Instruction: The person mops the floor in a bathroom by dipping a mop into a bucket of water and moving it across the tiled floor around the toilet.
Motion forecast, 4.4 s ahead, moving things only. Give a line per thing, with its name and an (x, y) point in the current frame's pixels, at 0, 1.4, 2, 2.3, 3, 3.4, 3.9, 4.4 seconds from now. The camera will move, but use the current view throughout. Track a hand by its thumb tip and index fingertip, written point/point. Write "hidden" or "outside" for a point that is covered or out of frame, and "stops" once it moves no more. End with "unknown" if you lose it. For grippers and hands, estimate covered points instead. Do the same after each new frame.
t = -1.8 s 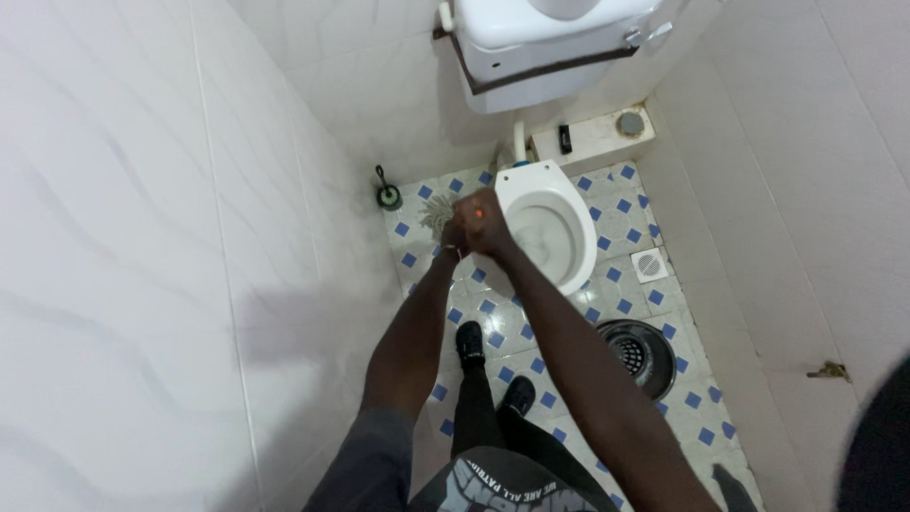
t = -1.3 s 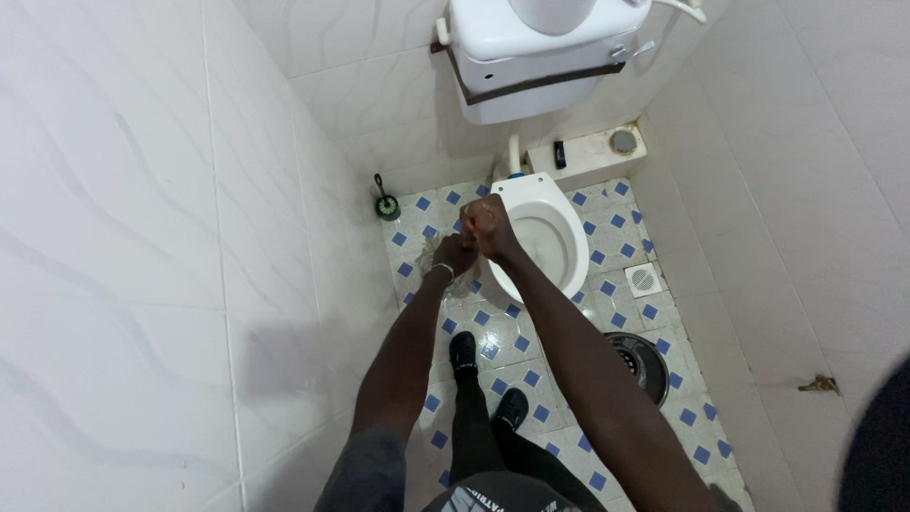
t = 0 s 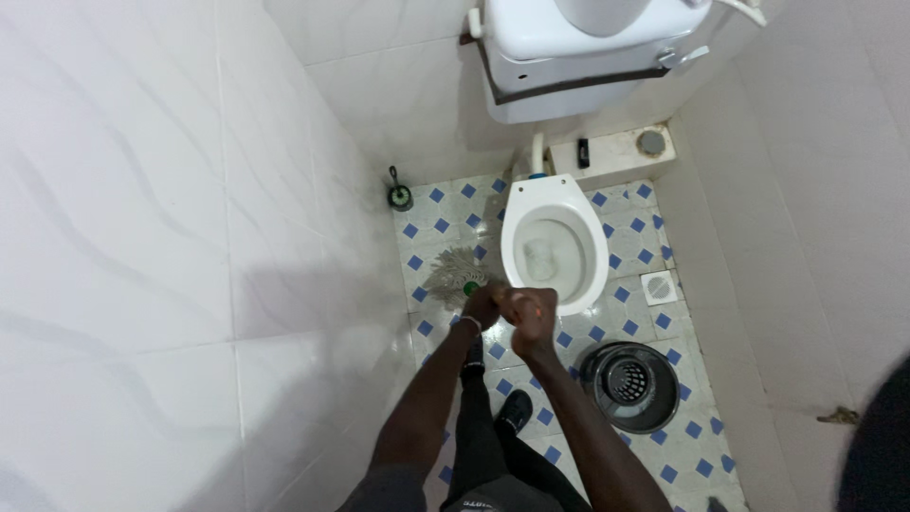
string mop with wooden handle: (476, 289) (457, 214) (461, 308) (418, 315) (544, 361) (485, 369) (491, 393) (512, 339)
left hand: (507, 295)/(507, 292) (477, 216)/(474, 221) (480, 316)/(476, 323) (433, 319)/(431, 328) (558, 365)/(551, 371) (496, 365)/(488, 369) (502, 388)/(500, 395) (516, 346)/(513, 351)
right hand: (520, 304)/(522, 323) (471, 237)/(481, 252) (453, 375)/(455, 386) (423, 402)/(438, 414) (576, 444)/(588, 465) (514, 476)/(523, 487) (504, 491)/(525, 502) (497, 455)/(515, 461)

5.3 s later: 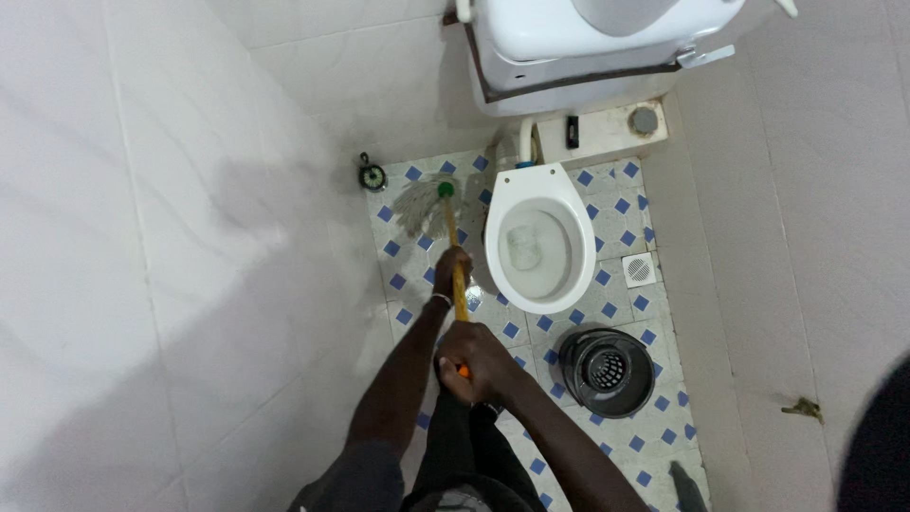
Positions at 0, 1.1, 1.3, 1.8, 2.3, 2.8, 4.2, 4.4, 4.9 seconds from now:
string mop with wooden handle: (455, 245) (418, 313) (452, 312) (456, 346) (449, 368) (522, 397) (535, 408) (524, 407) (417, 345)
left hand: (462, 244)/(466, 256) (432, 317)/(428, 327) (463, 319)/(460, 322) (470, 348)/(466, 347) (466, 355)/(461, 363) (530, 395)/(522, 394) (550, 398)/(542, 403) (539, 399)/(533, 404) (436, 337)/(430, 340)
right hand: (447, 369)/(456, 372) (424, 476)/(441, 479) (444, 476)/(459, 476) (463, 489)/(480, 497) (464, 501)/(486, 511) outside outside outside (429, 509)/(445, 506)

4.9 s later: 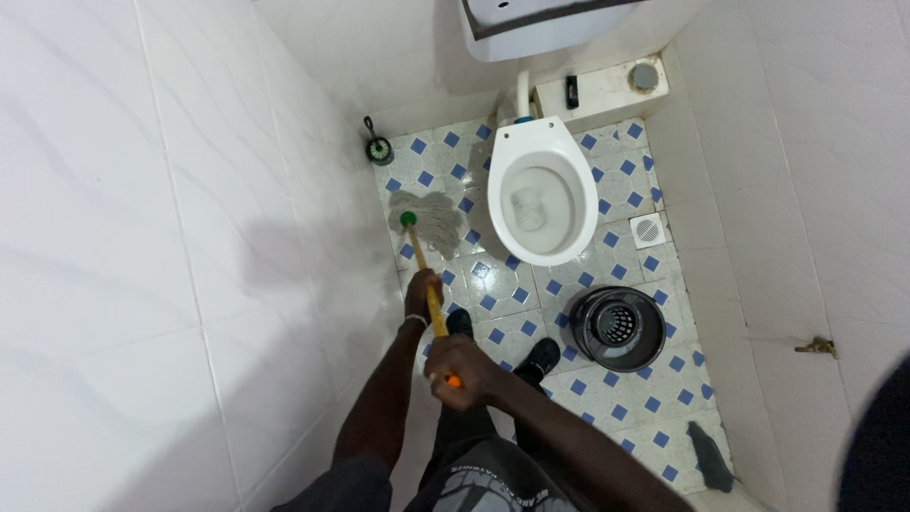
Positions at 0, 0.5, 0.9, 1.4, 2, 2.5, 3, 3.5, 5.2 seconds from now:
string mop with wooden handle: (422, 265) (467, 232) (470, 224) (419, 254) (485, 286) (438, 294) (491, 325) (625, 358) outside
left hand: (443, 272)/(438, 277) (482, 243)/(478, 244) (486, 244)/(479, 245) (439, 269)/(435, 270) (504, 299)/(496, 304) (453, 309)/(447, 313) (506, 334)/(498, 339) (611, 345)/(602, 343) outside
right hand: (438, 384)/(453, 384) (458, 344)/(472, 347) (466, 318)/(474, 321) (432, 360)/(445, 367) (487, 367)/(504, 382) (448, 392)/(461, 404) (502, 434)/(526, 444) (705, 423)/(706, 443) outside

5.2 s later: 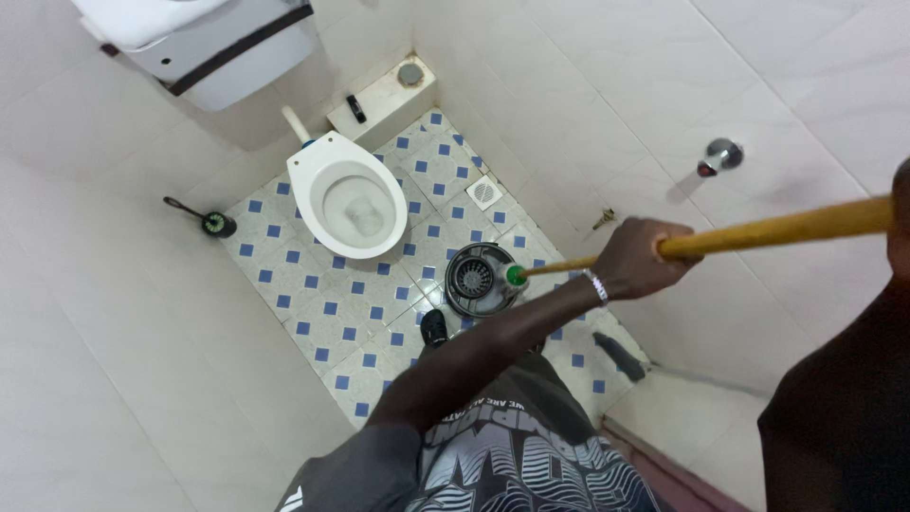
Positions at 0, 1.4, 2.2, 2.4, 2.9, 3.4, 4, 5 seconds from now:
string mop with wooden handle: (586, 263) (559, 310) (552, 310) (559, 312) (534, 319) (557, 319) (536, 307) (546, 316)
left hand: (704, 256)/(689, 259) (598, 305)/(588, 307) (594, 312)/(578, 315) (613, 311)/(600, 311) (565, 325)/(555, 326) (610, 325)/(592, 328) (570, 305)/(559, 312) (587, 313)/(569, 318)
right hand: outside (636, 308)/(648, 329) (623, 314)/(630, 337) (664, 305)/(679, 328) (583, 343)/(591, 355) (633, 344)/(653, 348) (584, 329)/(590, 340) (599, 325)/(610, 338)

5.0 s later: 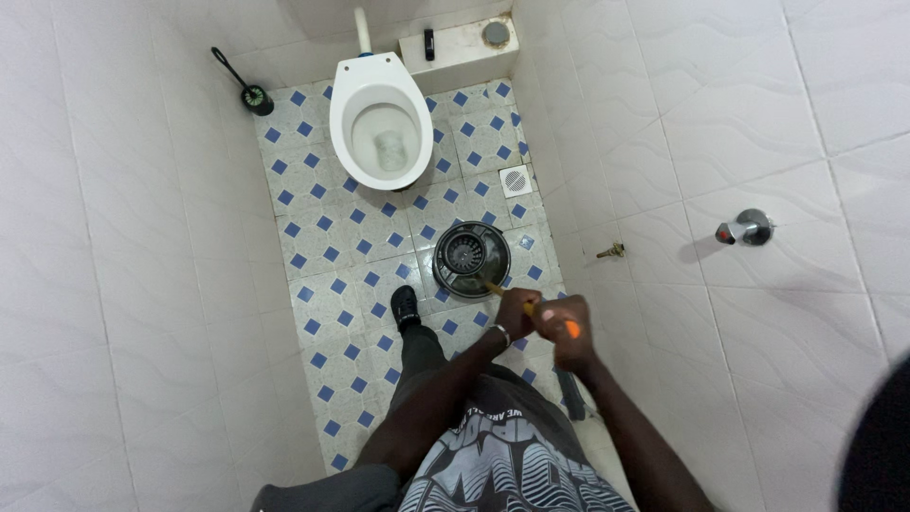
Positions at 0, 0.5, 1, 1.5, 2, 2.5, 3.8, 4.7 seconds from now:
string mop with wooden handle: (505, 294) (497, 298) (542, 299) (590, 283) (615, 270) (554, 260) (603, 281) (508, 280)
left hand: (548, 313)/(529, 311) (529, 326)/(518, 321) (563, 299)/(547, 299) (610, 279)/(609, 275) (646, 264)/(639, 272) (587, 246)/(564, 263) (643, 280)/(617, 291) (555, 286)/(542, 289)
right hand: (548, 316)/(554, 334) (531, 331)/(537, 351) (627, 338)/(641, 363) (854, 308)/(814, 356) (879, 296)/(840, 337) (814, 264)/(798, 304) (875, 327)/(821, 340) (562, 289)/(579, 310)

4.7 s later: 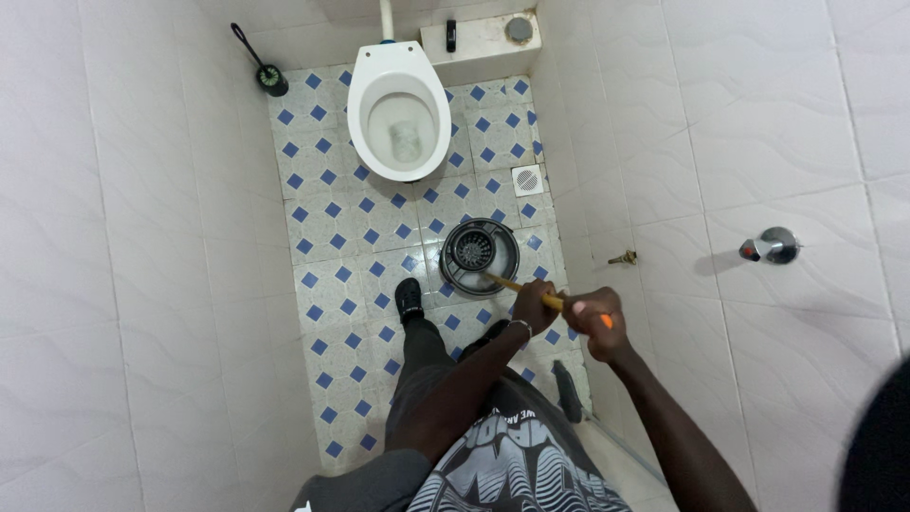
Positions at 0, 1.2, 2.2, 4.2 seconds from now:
string mop with wooden handle: (522, 289) (527, 284) (487, 318) (674, 269)
left hand: (565, 297)/(552, 299) (548, 289)/(540, 287) (509, 311)/(510, 301) (643, 235)/(602, 252)
right hand: (582, 304)/(597, 327) (563, 272)/(570, 300) (486, 324)/(494, 336) outside

